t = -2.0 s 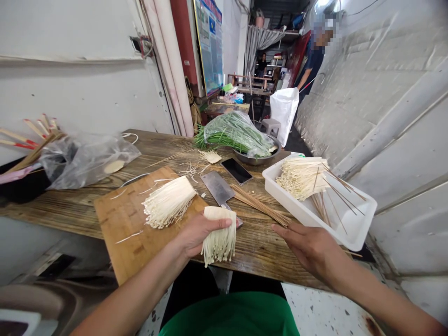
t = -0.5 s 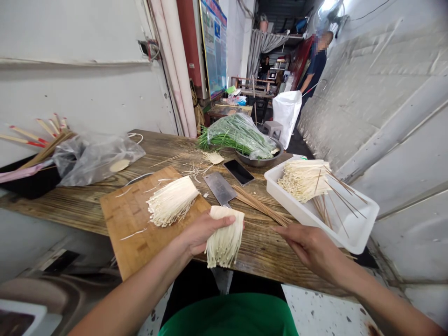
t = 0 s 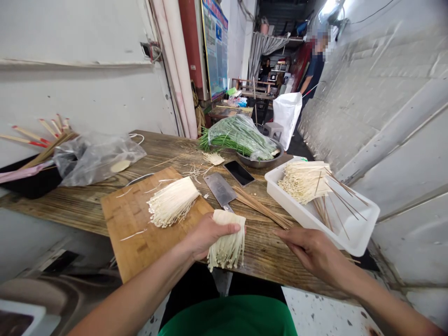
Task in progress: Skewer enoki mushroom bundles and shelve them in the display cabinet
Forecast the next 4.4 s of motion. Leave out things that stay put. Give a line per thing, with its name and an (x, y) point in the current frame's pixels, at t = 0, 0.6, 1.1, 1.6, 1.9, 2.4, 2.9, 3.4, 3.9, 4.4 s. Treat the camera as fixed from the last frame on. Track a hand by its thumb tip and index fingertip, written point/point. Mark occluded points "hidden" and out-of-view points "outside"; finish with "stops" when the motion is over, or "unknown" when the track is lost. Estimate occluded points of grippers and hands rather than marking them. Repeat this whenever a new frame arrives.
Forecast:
flat enoki mushroom bundle: (227, 239) (232, 243) (234, 243) (235, 243) (236, 246) (238, 247) (241, 244) (243, 248) (249, 249) (248, 249)
left hand: (243, 228)/(240, 222) (249, 233)/(247, 225) (250, 233)/(249, 225) (249, 232)/(247, 226) (247, 231)/(248, 224) (253, 234)/(251, 227) (247, 230)/(251, 227) (251, 231)/(254, 231) (254, 231)/(260, 227) (249, 232)/(258, 229)
right hand: (290, 241)/(270, 235) (284, 240)/(266, 236) (281, 239)/(264, 234) (283, 240)/(266, 236) (282, 240)/(266, 237) (281, 239)/(265, 234) (283, 239)/(268, 234) (283, 239)/(268, 235) (282, 236)/(266, 230) (286, 238)/(268, 234)

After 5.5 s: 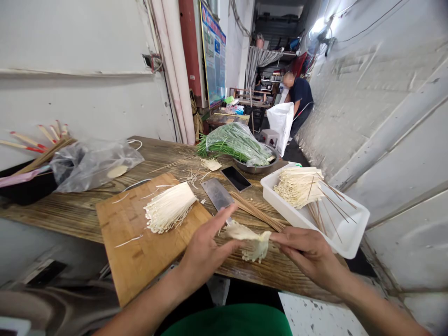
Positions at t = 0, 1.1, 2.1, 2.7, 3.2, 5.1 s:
flat enoki mushroom bundle: (250, 241) (202, 235) (203, 239) (204, 240) (205, 239) (218, 235)
left hand: (240, 239)/(236, 209) (186, 246)/(190, 238) (183, 249)/(188, 238) (182, 250)/(189, 239) (184, 249)/(189, 238) (217, 229)/(223, 209)
right hand: (279, 243)/(262, 237) (209, 266)/(202, 254) (224, 271)/(205, 257) (223, 270)/(206, 259) (220, 271)/(206, 258) (231, 229)/(223, 231)

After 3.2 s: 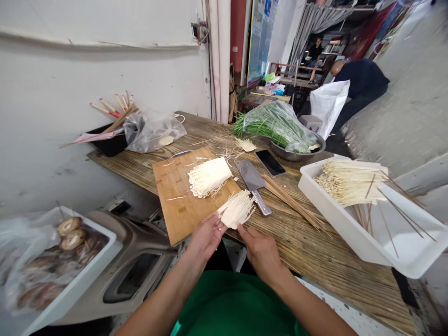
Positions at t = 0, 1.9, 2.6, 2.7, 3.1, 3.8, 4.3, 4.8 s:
flat enoki mushroom bundle: (237, 209) (257, 207) (260, 199) (261, 199) (255, 204) (254, 184) (238, 201) (236, 207)
left hand: (220, 213)/(224, 204) (259, 201)/(265, 183) (267, 176)/(265, 180) (269, 181)/(269, 181) (264, 188)/(265, 185) (241, 164)/(236, 166) (224, 202)/(221, 205) (221, 205)/(218, 206)
right hand: (249, 239)/(237, 225) (269, 204)/(260, 205) (286, 193)/(275, 189) (281, 193)/(275, 196) (269, 193)/(277, 200) (265, 185)/(268, 197) (240, 222)/(236, 210) (249, 236)/(241, 222)

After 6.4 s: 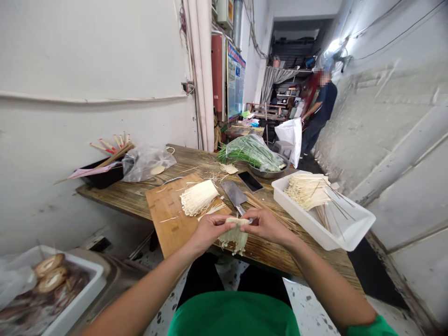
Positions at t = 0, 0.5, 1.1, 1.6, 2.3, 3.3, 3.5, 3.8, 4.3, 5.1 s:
flat enoki mushroom bundle: (234, 234) (235, 233) (239, 219) (219, 214) (219, 213) (218, 213) (218, 212) (219, 211) (218, 211) (246, 200)
left hand: (237, 227)/(239, 221) (238, 220)/(239, 220) (232, 212)/(228, 206) (203, 224)/(204, 217) (212, 244)/(215, 224) (210, 242)/(218, 225) (211, 239)/(220, 226) (213, 237)/(223, 227) (215, 235)/(220, 222) (243, 193)/(243, 184)
right hand: (240, 230)/(240, 229) (243, 226)/(244, 229) (246, 214)/(244, 217) (218, 234)/(214, 224) (221, 239)/(215, 226) (225, 234)/(222, 232) (223, 234)/(221, 235) (224, 233)/(223, 235) (225, 231)/(225, 233) (263, 197)/(261, 201)

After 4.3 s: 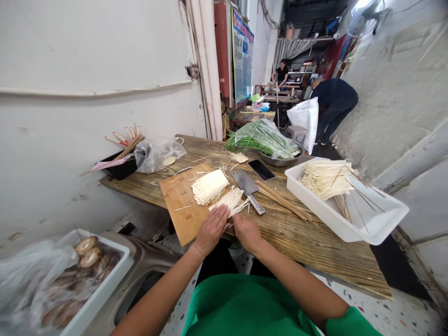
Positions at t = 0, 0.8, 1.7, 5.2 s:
flat enoki mushroom bundle: (228, 201) (251, 186) (257, 190) (326, 172)
left hand: (226, 224)/(231, 211) (254, 183)/(254, 173) (276, 178)/(276, 175) unknown
right hand: (236, 220)/(236, 222) (276, 186)/(273, 191) (351, 212)/(334, 211) (306, 227)/(305, 233)

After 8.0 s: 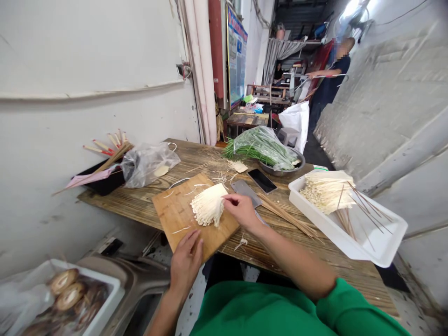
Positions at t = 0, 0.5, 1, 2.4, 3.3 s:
small clump of enoki strands: (219, 212) (223, 224) stops
left hand: (202, 241)/(201, 233) (206, 223)/(204, 212) (236, 192)/(222, 181) unknown
right hand: (224, 202)/(219, 201) (238, 222)/(235, 220) (258, 209)/(256, 200) (257, 198)/(259, 199) (255, 198)/(257, 200)

